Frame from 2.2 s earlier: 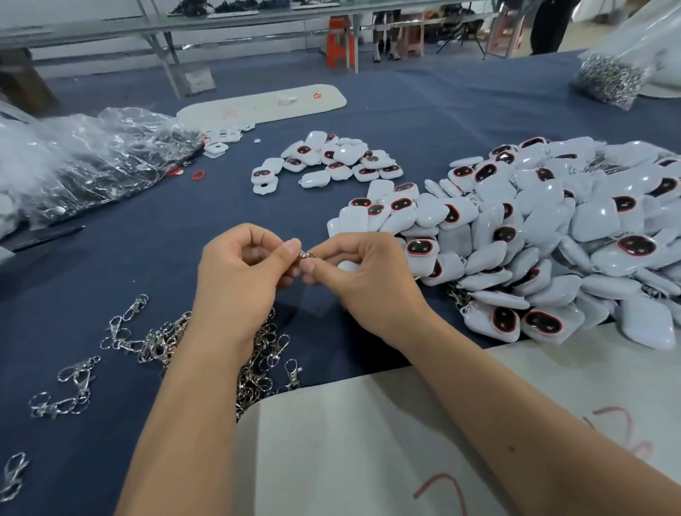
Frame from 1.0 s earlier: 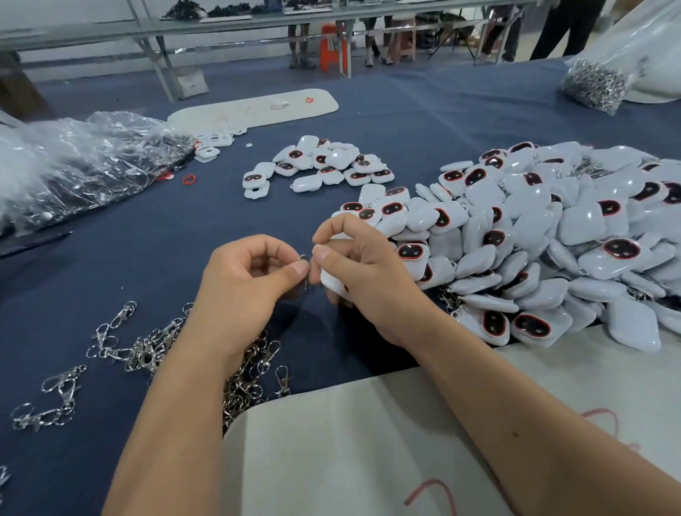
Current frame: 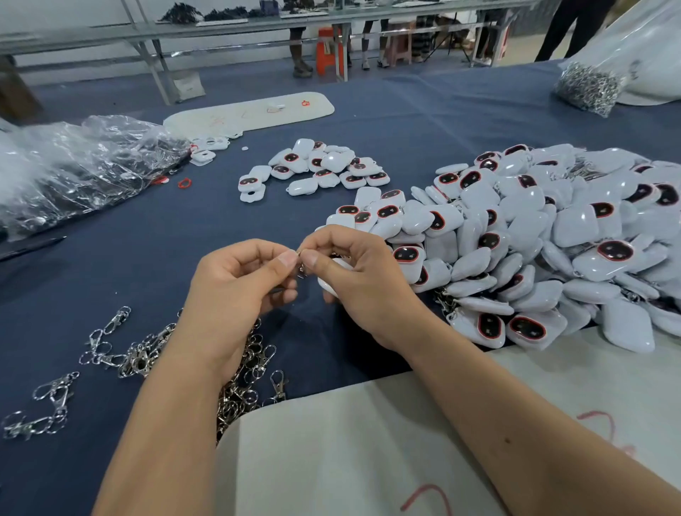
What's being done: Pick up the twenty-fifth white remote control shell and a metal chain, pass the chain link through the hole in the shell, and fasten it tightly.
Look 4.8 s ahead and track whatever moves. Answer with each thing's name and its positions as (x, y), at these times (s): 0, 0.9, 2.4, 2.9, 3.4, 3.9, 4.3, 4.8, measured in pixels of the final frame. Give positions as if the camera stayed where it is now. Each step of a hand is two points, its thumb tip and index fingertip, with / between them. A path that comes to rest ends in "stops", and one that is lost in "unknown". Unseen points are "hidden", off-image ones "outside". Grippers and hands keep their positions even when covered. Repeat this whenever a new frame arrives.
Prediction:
white remote control shell: (334, 276) (332, 276) (338, 272) (355, 248) (350, 253) (346, 257) (348, 253) (331, 244)
metal chain with clasp: (301, 267) (299, 270) (307, 274) (318, 280) (329, 285) (333, 287) (332, 264) (311, 269)
left hand: (292, 257)/(300, 264) (290, 260)/(295, 269) (294, 266)/(301, 274) (307, 277)/(313, 281) (318, 283)/(324, 290) (312, 286)/(322, 291) (327, 268)/(328, 264) (300, 249)/(300, 243)
right hand: (306, 256)/(299, 263) (307, 255)/(301, 267) (338, 258)/(338, 241) (318, 233)/(337, 249) (333, 226)/(348, 261) (333, 230)/(350, 265) (342, 216)/(353, 259) (327, 225)/(321, 240)

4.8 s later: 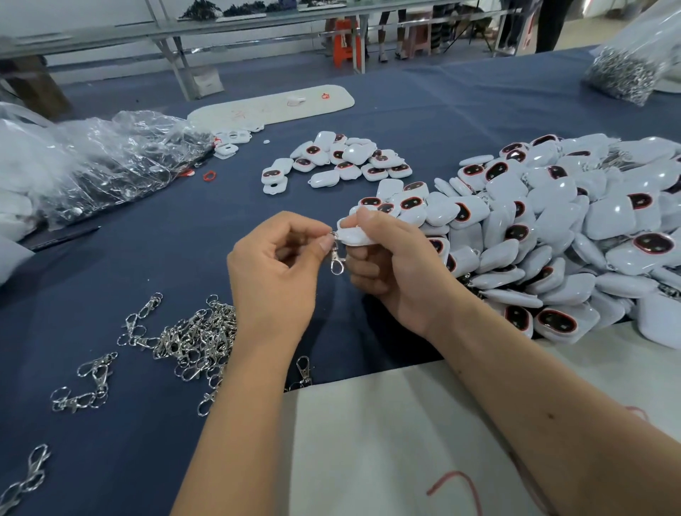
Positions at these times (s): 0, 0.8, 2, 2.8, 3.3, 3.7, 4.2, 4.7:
white remote control shell: (356, 234) (347, 225) (342, 225) (333, 241) (348, 227) (351, 234) (397, 208) hidden
metal chain with clasp: (336, 259) (328, 250) (317, 232) (323, 236) (327, 239) (327, 250) (363, 248) hidden
left hand: (325, 238)/(327, 232) (320, 237)/(317, 229) (310, 237)/(320, 233) (300, 267)/(314, 272) (323, 249)/(332, 241) (316, 256)/(326, 262) (332, 249)/(339, 256) (304, 255)/(312, 261)
right hand: (353, 215)/(347, 230) (341, 228)/(336, 215) (341, 233)/(329, 215) (322, 257)/(320, 236) (355, 229)/(341, 217) (351, 229)/(344, 219) (388, 205)/(395, 192) (333, 217)/(335, 191)

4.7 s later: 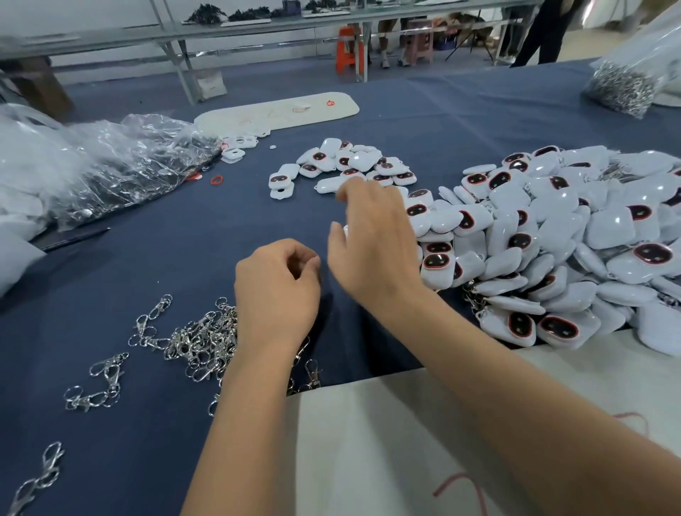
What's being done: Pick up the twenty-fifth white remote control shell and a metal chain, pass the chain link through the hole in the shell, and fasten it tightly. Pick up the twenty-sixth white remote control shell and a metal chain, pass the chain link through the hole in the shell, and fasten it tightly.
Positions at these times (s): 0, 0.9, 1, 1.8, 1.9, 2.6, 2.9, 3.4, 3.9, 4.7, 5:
white remote control shell: (330, 184) hidden hidden (369, 276) (372, 274) (380, 266) (382, 269) hidden hidden hidden hidden
metal chain with clasp: hidden hidden hidden (327, 263) (326, 260) (342, 265) (340, 276) (337, 271) (343, 283) (351, 272) (345, 268)
left hand: (312, 260)/(320, 266) (316, 355)/(313, 327) (315, 351)/(310, 329) (318, 246)/(313, 262) (316, 246)/(314, 259) (333, 265)/(332, 263) (329, 264)/(332, 268) (325, 261)/(332, 268) (327, 268)/(333, 279) (334, 268)/(341, 273) (334, 268)/(340, 278)
right hand: (341, 223)/(343, 197) (310, 253)/(298, 244) (309, 265)/(300, 256) (327, 267)/(324, 283) (331, 263)/(328, 277) (348, 262)/(338, 257) (344, 263)/(342, 253) (344, 260)/(339, 270) (346, 270)/(342, 278) (356, 264)/(347, 268) (356, 264)/(351, 271)

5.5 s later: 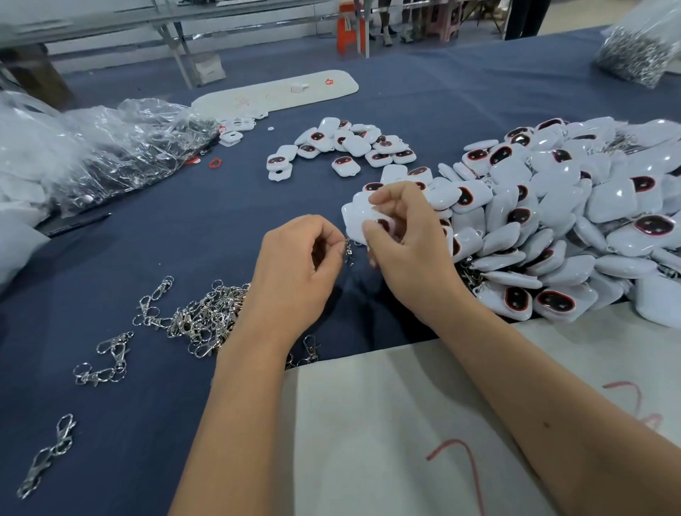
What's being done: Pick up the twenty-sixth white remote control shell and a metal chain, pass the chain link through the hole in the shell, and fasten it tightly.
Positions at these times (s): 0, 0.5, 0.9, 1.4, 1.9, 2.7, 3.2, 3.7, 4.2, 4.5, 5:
white remote control shell: (377, 226) (374, 234) (374, 236) (376, 234) (371, 216) (363, 222) (371, 208) (370, 216) (372, 207) (371, 209) (373, 202)
metal chain with clasp: (349, 253) (358, 254) (365, 257) (364, 258) (357, 237) (339, 263) (345, 236) (347, 240) (353, 232) (341, 238) (359, 229)
left hand: (335, 245)/(340, 252) (345, 260)/(352, 261) (350, 264)/(355, 265) (347, 260)/(353, 264) (347, 226)/(349, 222) (329, 248)/(340, 248) (341, 218)/(337, 214) (328, 239)/(343, 241) (343, 220)/(346, 217) (335, 224)/(338, 219) (348, 221)/(351, 220)
right hand: (373, 223)/(373, 208) (385, 197)/(373, 218) (383, 209)/(383, 231) (383, 207)/(376, 224) (389, 178)/(378, 217) (346, 223)/(351, 228) (365, 205)/(362, 206) (352, 218)/(361, 217) (367, 204)/(365, 197) (361, 209)/(361, 202) (371, 200)/(365, 190)

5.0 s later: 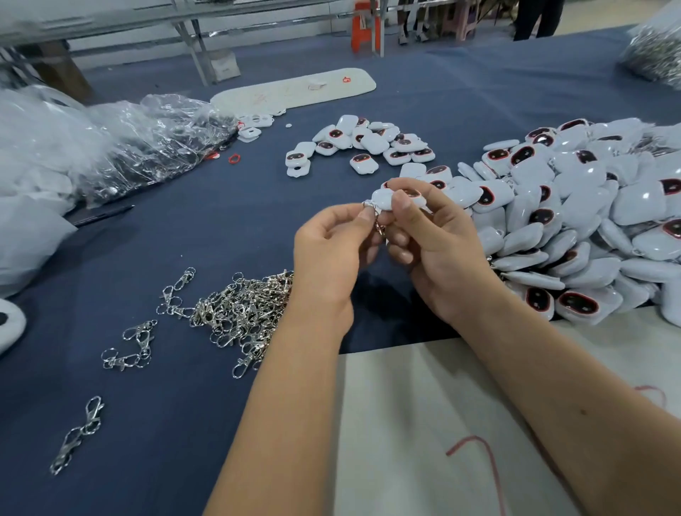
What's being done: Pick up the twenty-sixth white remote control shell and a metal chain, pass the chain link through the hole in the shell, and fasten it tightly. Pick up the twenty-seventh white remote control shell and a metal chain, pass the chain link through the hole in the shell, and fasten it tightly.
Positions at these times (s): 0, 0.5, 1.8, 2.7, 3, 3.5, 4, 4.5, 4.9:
white remote control shell: (395, 199) (393, 204) hidden (433, 202) stops
metal chain with clasp: (380, 226) hidden hidden (432, 188) stops
white remote control shell: (364, 164) (364, 164) (313, 195) hidden hidden (398, 251) hidden hidden hidden
metal chain with clasp: (331, 342) (331, 342) (331, 342) (340, 231) (349, 224) (356, 257) (362, 231) (361, 259) (366, 246)
left hand: (369, 217)/(372, 216) (353, 227)/(360, 236) (333, 341)/(340, 302) (325, 225)/(323, 224) (334, 232)/(331, 214) (351, 242)/(352, 246) (355, 235)/(356, 240) (347, 241)/(354, 251) (354, 239)/(357, 247)
right hand: (394, 196)/(387, 187) (382, 208)/(384, 195) (324, 193)/(313, 189) (344, 249)/(342, 259) (360, 228)/(352, 237) (369, 242)/(355, 241) (370, 231)/(363, 240) (365, 245)/(362, 251) (370, 230)/(368, 253)

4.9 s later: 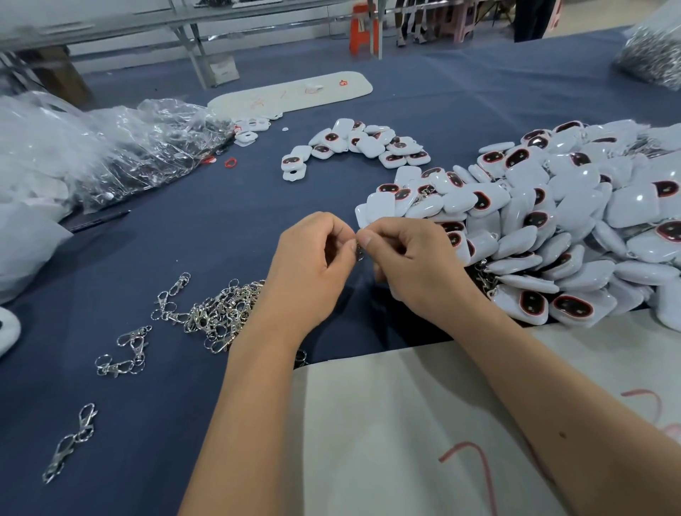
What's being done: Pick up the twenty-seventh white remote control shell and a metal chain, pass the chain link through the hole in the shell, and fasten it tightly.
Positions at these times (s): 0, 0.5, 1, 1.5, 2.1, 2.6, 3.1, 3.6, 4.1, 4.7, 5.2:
white remote control shell: hidden hidden hidden hidden (389, 229) (390, 229) (392, 224) (376, 216) (372, 227) (370, 213) (372, 225)
metal chain with clasp: (359, 251) (362, 249) (362, 257) (358, 253) (368, 263) (370, 261) (364, 248) (356, 229) (343, 247) (344, 224) hidden
left hand: (348, 243)/(351, 251) (346, 242)/(352, 247) (346, 247)/(347, 254) (344, 247)/(348, 254) (354, 265)/(361, 267) (355, 262)/(362, 265) (351, 236)/(357, 238) (343, 218)/(346, 210) (332, 243)/(346, 244) (336, 219)/(337, 210) (333, 236)/(346, 235)
right hand: (364, 234)/(362, 258) (368, 242)/(359, 249) (364, 242)/(363, 251) (380, 212)/(388, 244) (380, 226)/(375, 220) (382, 229)/(372, 221) (381, 220)/(381, 220) (375, 196)/(378, 208) (354, 230)/(369, 221) (367, 216)/(369, 205) (360, 227)/(371, 217)

